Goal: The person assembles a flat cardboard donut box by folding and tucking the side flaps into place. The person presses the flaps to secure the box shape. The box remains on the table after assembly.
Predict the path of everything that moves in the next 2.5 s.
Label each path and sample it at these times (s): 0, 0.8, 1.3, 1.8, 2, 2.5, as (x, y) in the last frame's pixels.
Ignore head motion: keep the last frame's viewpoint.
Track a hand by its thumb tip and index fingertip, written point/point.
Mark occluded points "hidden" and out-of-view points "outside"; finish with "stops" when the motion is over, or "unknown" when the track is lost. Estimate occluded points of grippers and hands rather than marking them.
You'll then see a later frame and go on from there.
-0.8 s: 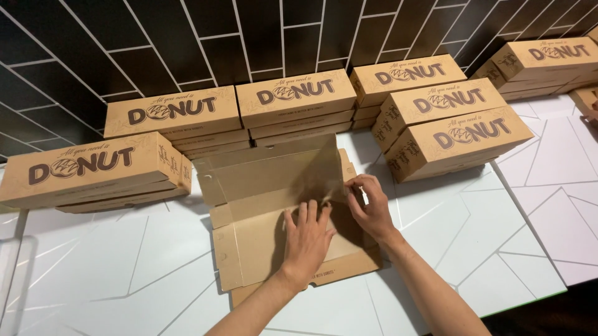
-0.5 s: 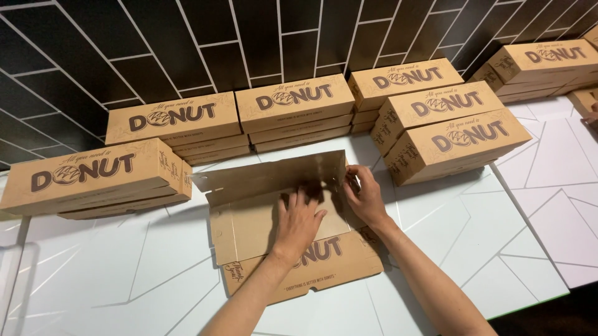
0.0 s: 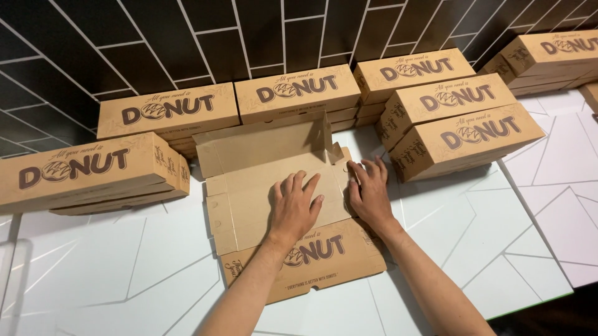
right hand: (353, 182)/(350, 163) (335, 190)/(326, 167) (351, 176)/(353, 160) (345, 178)/(347, 162) (337, 189)/(335, 167) (335, 189)/(326, 172)

